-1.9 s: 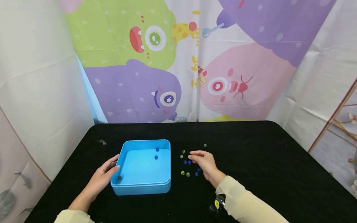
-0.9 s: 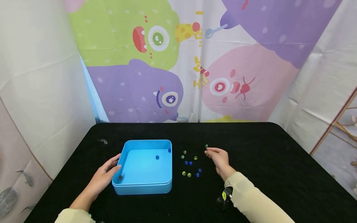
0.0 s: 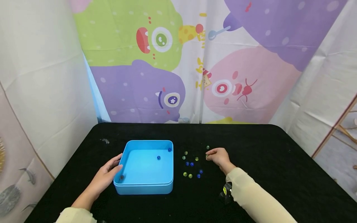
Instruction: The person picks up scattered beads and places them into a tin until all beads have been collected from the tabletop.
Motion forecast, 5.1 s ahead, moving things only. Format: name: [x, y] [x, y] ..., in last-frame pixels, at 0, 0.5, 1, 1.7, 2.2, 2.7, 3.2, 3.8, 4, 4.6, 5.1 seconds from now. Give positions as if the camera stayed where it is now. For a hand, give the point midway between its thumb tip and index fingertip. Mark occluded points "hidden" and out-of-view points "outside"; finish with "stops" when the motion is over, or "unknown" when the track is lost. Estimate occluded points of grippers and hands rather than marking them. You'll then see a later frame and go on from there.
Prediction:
yellow-green glass bead: [208, 157] [206, 153] [200, 151] [186, 150] [176, 150] [168, 151] [159, 152] [154, 151] [169, 151] stops
right hand: [204, 155] [203, 152] [197, 149] [184, 149] [174, 148] [165, 148] [157, 150] [152, 149] [153, 148] [160, 148] [168, 149]

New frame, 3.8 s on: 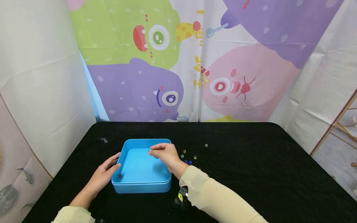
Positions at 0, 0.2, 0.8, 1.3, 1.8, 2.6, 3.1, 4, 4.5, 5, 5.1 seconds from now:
yellow-green glass bead: [150, 151] [166, 151] stops
right hand: [150, 148] [151, 147] [158, 146] [167, 148] [177, 148] [192, 145] [199, 143] [203, 141] stops

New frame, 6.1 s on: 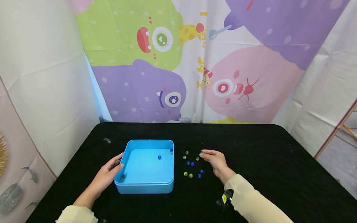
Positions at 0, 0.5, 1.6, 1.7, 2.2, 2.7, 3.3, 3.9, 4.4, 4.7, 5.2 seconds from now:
green glass bead: [202, 153] [195, 155] [173, 150] [171, 150] [163, 148] [154, 148] [155, 156] stops
right hand: [198, 150] [192, 152] [172, 148] [170, 147] [162, 145] [154, 145] [152, 145] [158, 145] [163, 147] [165, 148] [171, 151]

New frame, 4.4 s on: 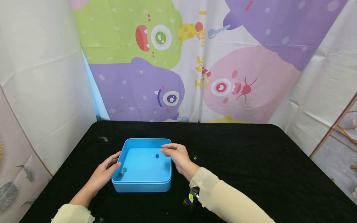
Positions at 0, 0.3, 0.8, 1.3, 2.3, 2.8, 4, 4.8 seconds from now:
dark blue glass bead: [200, 170] [200, 170] [200, 170] [200, 170] [200, 170] [200, 170] [199, 169] [192, 162]
right hand: [161, 146] [163, 147] [169, 150] [178, 151] [193, 155] [196, 164] [195, 166] [190, 158]

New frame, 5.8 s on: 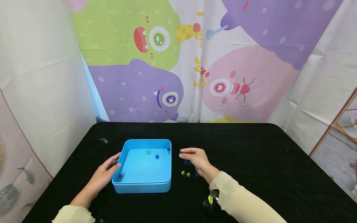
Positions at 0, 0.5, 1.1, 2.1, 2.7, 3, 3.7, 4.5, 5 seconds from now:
dark blue glass bead: [181, 153] [172, 149] [162, 147] [120, 179] stops
right hand: [179, 150] [171, 148] [160, 146] [151, 145] [157, 145] [160, 147] [172, 149] [189, 150] [193, 154]

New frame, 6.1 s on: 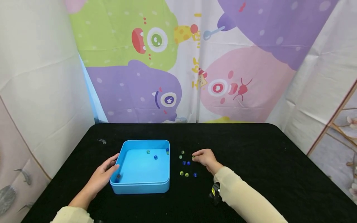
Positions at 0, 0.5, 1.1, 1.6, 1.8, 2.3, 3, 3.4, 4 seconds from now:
yellow-green glass bead: [194, 158] [194, 154] [185, 152] [177, 148] [174, 146] [164, 146] [153, 147] [148, 149] [143, 161]
right hand: [190, 156] [191, 152] [184, 150] [175, 146] [172, 145] [163, 144] [152, 145] [148, 147] [144, 148]

